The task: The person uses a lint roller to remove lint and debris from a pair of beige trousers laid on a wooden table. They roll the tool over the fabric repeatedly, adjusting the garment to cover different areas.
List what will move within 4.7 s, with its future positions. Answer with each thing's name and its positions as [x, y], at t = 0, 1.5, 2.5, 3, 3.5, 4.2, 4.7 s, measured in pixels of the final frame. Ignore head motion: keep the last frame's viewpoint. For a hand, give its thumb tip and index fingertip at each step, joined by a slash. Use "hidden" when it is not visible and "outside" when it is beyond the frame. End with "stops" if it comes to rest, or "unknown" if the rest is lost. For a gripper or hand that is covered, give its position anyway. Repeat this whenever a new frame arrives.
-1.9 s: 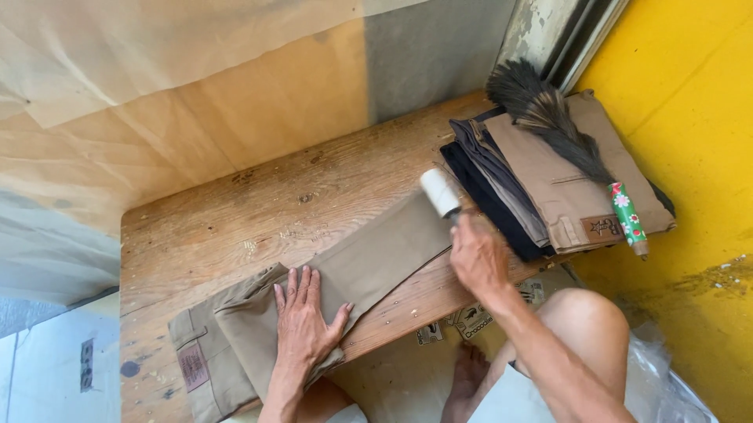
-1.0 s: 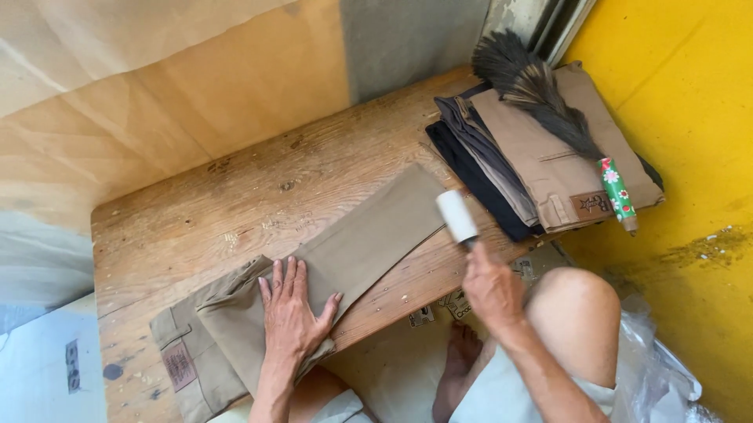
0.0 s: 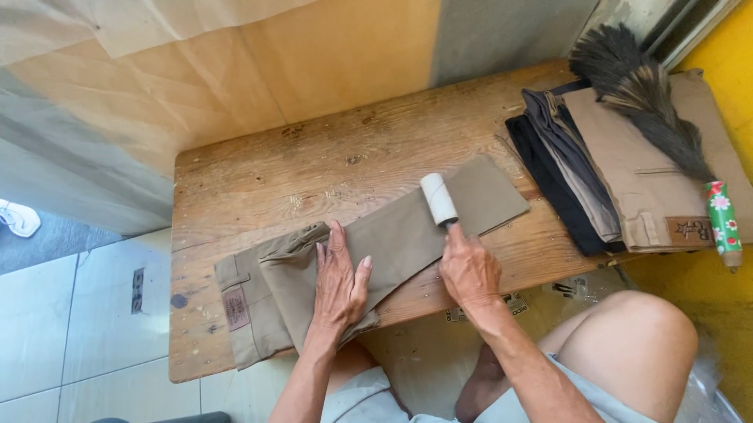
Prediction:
white lint roller: [442, 207] [476, 233] [494, 181] [492, 184] [494, 190] [494, 192] [404, 252]
left hand: [366, 260]/[333, 223] [373, 265]/[333, 225] [459, 203]/[453, 164] [436, 191]/[422, 172] [419, 316]/[425, 307] [469, 315]/[454, 279] [380, 317]/[342, 270]
right hand: [449, 239]/[453, 238] [494, 269]/[491, 271] [494, 217]/[504, 211] [493, 221]/[504, 215] [495, 226]/[507, 225] [495, 228]/[507, 220] [417, 291]/[412, 276]

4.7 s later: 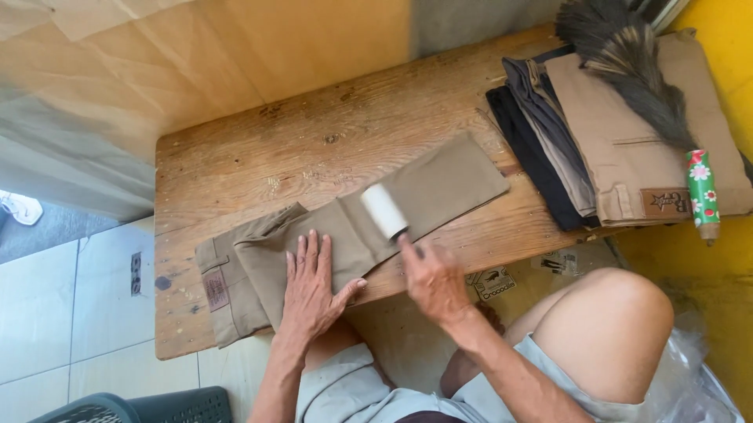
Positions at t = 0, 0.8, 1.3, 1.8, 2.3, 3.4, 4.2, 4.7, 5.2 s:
white lint roller: [389, 220] [433, 167] [427, 209] [411, 225] [468, 128] [594, 33] [396, 195] [374, 216] [389, 214]
beige khaki trousers: [338, 243] [328, 240] [325, 236] [325, 236] [332, 234] [411, 202] [404, 209] [392, 204] [390, 208]
left hand: [366, 283]/[328, 239] [363, 277]/[311, 229] [362, 283]/[308, 231] [363, 284]/[310, 232] [366, 283]/[319, 233] [428, 210]/[404, 174] [315, 214]/[292, 202] [350, 255]/[322, 212] [357, 261]/[322, 210]
right hand: [403, 258]/[399, 244] [447, 195]/[445, 193] [439, 245]/[439, 225] [427, 260]/[423, 242] [474, 164]/[488, 155] [617, 90]/[626, 91] [414, 232]/[421, 229] [402, 246]/[389, 235] [414, 246]/[406, 242]

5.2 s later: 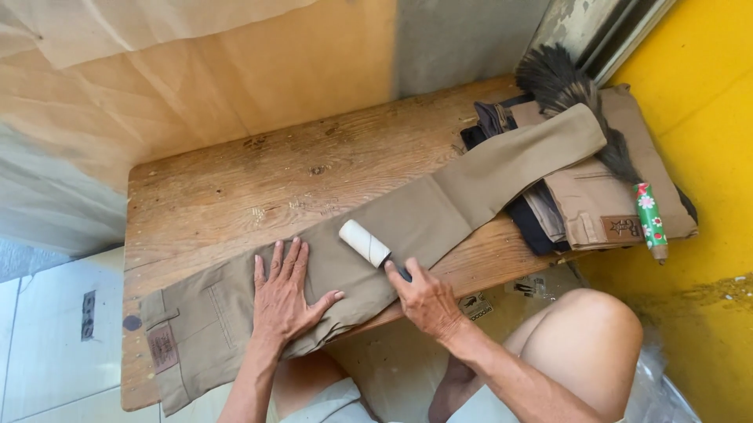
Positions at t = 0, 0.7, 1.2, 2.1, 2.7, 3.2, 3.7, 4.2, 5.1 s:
white lint roller: [373, 249] [477, 229] [431, 263] [389, 251] [336, 260] [345, 237] [347, 289] [414, 256] [429, 179]
left hand: [342, 297]/[307, 246] [346, 306]/[303, 243] [339, 298]/[303, 244] [329, 295]/[291, 243] [330, 293]/[286, 242] [333, 292]/[284, 239] [330, 291]/[286, 240] [335, 293]/[294, 240] [350, 301]/[314, 246]
right hand: [398, 281]/[389, 277] [482, 262]/[485, 253] [443, 303]/[441, 289] [404, 293]/[397, 280] [359, 294]/[348, 280] [367, 273]/[356, 258] [375, 318]/[365, 300] [427, 295]/[426, 276] [447, 219]/[454, 212]

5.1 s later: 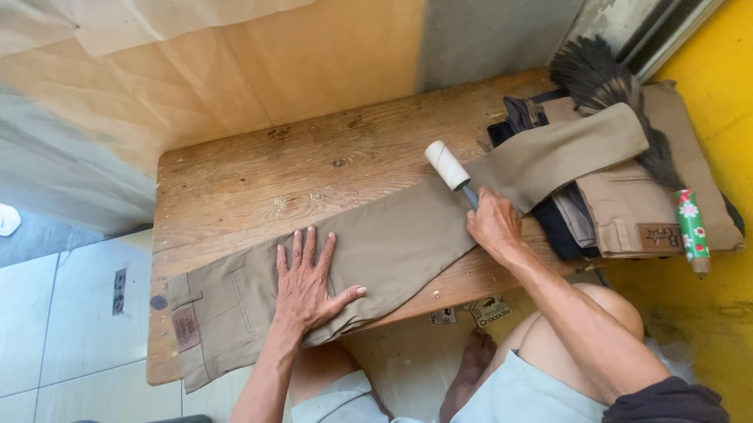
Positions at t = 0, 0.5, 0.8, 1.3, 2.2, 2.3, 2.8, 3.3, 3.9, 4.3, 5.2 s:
white lint roller: [453, 173] [505, 120] [431, 190] [440, 191] [447, 190] [442, 198] [433, 160] [421, 152] [423, 200] [422, 177] [435, 249]
beige khaki trousers: [394, 239] [435, 212] [426, 200] [429, 209] [425, 211] [425, 212] [422, 209] [416, 208] [422, 215] [421, 213] [420, 207]
left hand: [367, 294]/[334, 237] [423, 256]/[382, 201] [420, 237]/[383, 192] [389, 282]/[386, 260] [409, 279]/[407, 270] [405, 275]/[405, 266] [392, 261]/[396, 257] [392, 273]/[397, 266] [414, 296]/[410, 292] [420, 294]/[411, 281] [350, 197]/[344, 197]
right hand: [470, 215]/[477, 208] [518, 167]/[531, 155] [440, 226]/[453, 221] [445, 225]/[460, 218] [455, 234]/[459, 226] [449, 245]/[456, 231] [435, 213]/[438, 207] [421, 203]/[425, 196] [448, 243]/[445, 228] [433, 229]/[444, 227] [411, 290]/[417, 297]

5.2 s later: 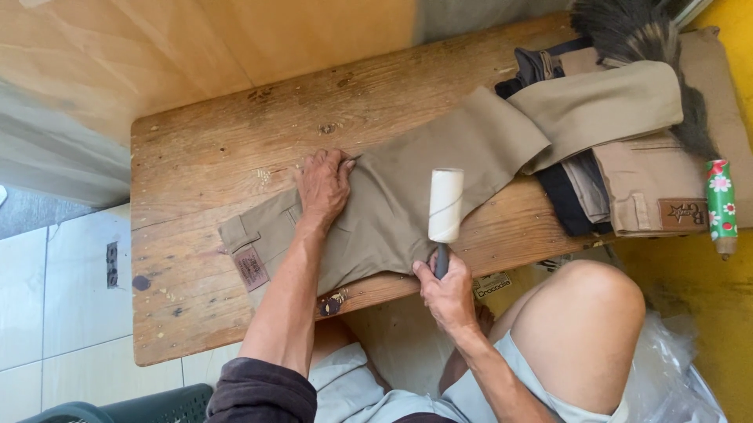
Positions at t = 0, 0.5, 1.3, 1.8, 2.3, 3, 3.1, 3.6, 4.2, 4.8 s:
white lint roller: [445, 220] [424, 234] [405, 144] [407, 146] [406, 147] [385, 142] [385, 143] [389, 139] [405, 143] [330, 216]
beige khaki trousers: [429, 174] [432, 180] [418, 182] [424, 190] [423, 192] [419, 188] [420, 186] [420, 190] [419, 197] [429, 185]
left hand: [353, 163]/[346, 164] [353, 169]/[348, 161] [370, 220]/[350, 163] [412, 269]/[394, 264] [405, 274]/[399, 276] [407, 250]/[408, 258] [401, 248]/[404, 255] [413, 262]/[407, 263] [370, 248]/[356, 211] [365, 263]/[318, 214]
right hand: [419, 263]/[426, 270] [416, 283]/[423, 289] [417, 175]/[426, 152] [419, 178]/[428, 156] [420, 181]/[429, 160] [414, 170]/[420, 159] [413, 171]/[421, 160] [416, 172]/[425, 162] [416, 178]/[429, 163] [357, 239]/[355, 229]

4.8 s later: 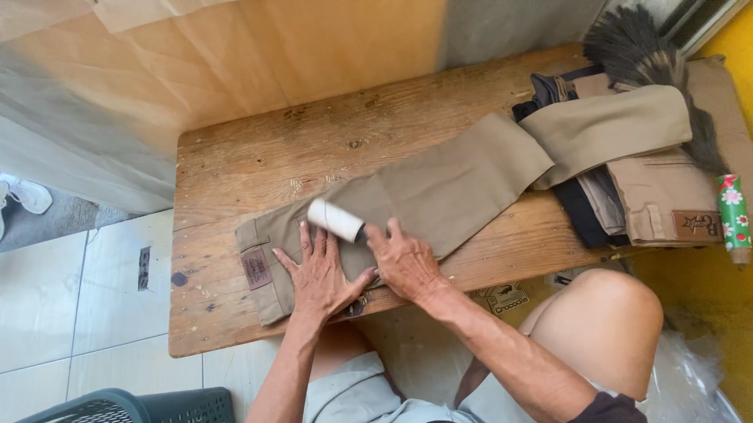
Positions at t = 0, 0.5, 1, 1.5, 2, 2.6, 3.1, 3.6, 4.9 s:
white lint roller: [345, 224] [371, 241] [420, 240] [434, 279] [422, 270] [450, 190] [383, 220] [416, 202] [484, 249]
beige khaki trousers: [439, 197] [438, 198] [436, 194] [436, 200] [436, 199] [452, 191] [485, 181] [486, 176] [482, 182]
left hand: [376, 269]/[334, 222] [386, 277]/[332, 222] [388, 283]/[332, 220] [388, 291]/[329, 219] [338, 254]/[309, 216] [356, 271]/[316, 231] [415, 258]/[376, 222] [421, 257]/[373, 215] [401, 246]/[364, 215]
right hand: [369, 247]/[368, 237] [394, 266]/[393, 263] [444, 264]/[441, 265] [457, 310]/[456, 290] [452, 300]/[448, 288] [468, 218]/[469, 213] [409, 251]/[408, 235] [433, 232]/[431, 220] [501, 289]/[505, 269]

